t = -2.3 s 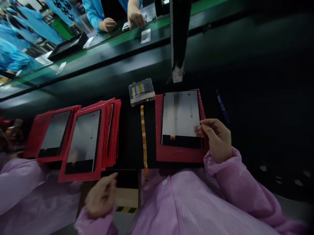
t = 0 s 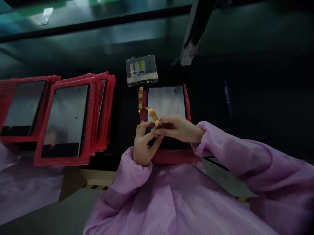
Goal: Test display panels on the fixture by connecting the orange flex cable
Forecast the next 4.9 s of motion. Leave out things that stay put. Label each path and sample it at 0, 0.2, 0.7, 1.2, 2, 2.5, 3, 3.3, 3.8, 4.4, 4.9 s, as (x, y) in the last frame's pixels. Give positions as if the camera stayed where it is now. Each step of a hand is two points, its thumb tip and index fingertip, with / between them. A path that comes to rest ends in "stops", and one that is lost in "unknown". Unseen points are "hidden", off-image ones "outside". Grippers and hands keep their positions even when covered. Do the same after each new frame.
orange flex cable: (148, 110) (152, 102) (152, 106) (149, 112) (149, 113) (148, 113) (148, 112) (148, 113) stops
left hand: (162, 135)/(162, 134) (157, 140)/(155, 133) (155, 144)/(159, 140) (157, 145)/(156, 145) (157, 145)/(156, 145) (157, 144)/(156, 144) (157, 144)/(156, 144) (156, 145)/(156, 145) (157, 144)/(156, 144) (159, 147)/(159, 144) (157, 147)/(159, 144)
right hand: (156, 132)/(158, 133) (157, 125)/(158, 126) (159, 130)/(156, 129) (159, 135)/(157, 135) (159, 135)/(158, 136) (159, 135)/(159, 137) (159, 135)/(158, 137) (159, 136)/(158, 138) (159, 137)/(158, 141) stops

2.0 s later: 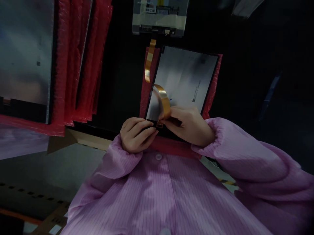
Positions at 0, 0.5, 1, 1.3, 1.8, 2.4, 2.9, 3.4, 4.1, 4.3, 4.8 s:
left hand: (156, 130)/(156, 131) (156, 129)/(155, 130) (156, 129)/(155, 130) (155, 129)/(155, 130) (156, 129)/(156, 130) (158, 133)/(159, 130) (156, 132)/(159, 130) (155, 130)/(160, 127) (135, 40)/(136, 16) (133, 41)/(138, 18) (133, 21)/(140, 3)
right hand: (163, 120)/(161, 121) (163, 120)/(161, 122) (163, 120)/(160, 122) (163, 121)/(160, 123) (162, 122)/(160, 126) (162, 123)/(159, 127) (162, 123)/(160, 128) (171, 115)/(162, 111) (193, 90)/(185, 87) stops

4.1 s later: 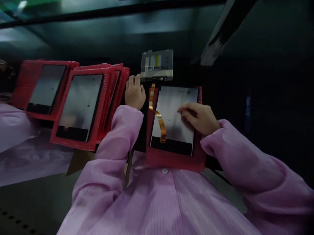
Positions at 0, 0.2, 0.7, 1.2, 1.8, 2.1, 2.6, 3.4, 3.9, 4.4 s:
display panel with silver back: (174, 119) (174, 119) (174, 119) (174, 119) (174, 118) (175, 116) (155, 109) (140, 109) (148, 98) (158, 86)
left hand: (143, 86)/(143, 75) (141, 86)/(144, 75) (141, 76)/(145, 68) (145, 75)/(147, 69) (149, 143)/(152, 131) (152, 144)/(157, 129) (136, 152)/(146, 141) unknown
right hand: (184, 112)/(178, 111) (184, 112)/(178, 111) (185, 111)/(178, 112) (184, 111)/(178, 111) (189, 146)/(198, 127) (192, 145)/(201, 127) (152, 151)/(154, 125) (149, 139)/(157, 119) (153, 137)/(161, 114) (160, 147)/(185, 110)

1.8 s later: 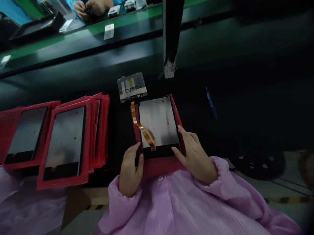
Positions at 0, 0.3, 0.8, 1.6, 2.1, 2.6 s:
display panel with silver back: (159, 125) (159, 124) (138, 123) (125, 126) (129, 116) (134, 104)
left hand: (141, 155)/(141, 144) (144, 155)/(144, 140) (130, 168)/(137, 155) unknown
right hand: (174, 146)/(177, 127) (177, 144)/(180, 127) (138, 160)/(132, 137) (137, 151)/(141, 131) (140, 148)/(143, 126) (144, 154)/(153, 118)

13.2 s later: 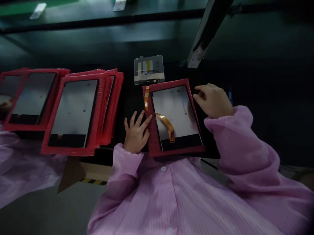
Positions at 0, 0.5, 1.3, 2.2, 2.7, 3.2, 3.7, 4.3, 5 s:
right hand: (195, 95)/(192, 92) (176, 145)/(172, 144) (173, 142)/(172, 144) unknown

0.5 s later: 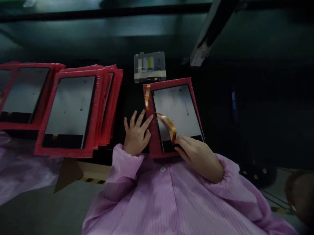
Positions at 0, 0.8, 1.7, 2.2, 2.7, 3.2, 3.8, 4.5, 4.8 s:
orange flex cable: (158, 114) (166, 117) hidden hidden hidden hidden (164, 115) (164, 115) (166, 112)

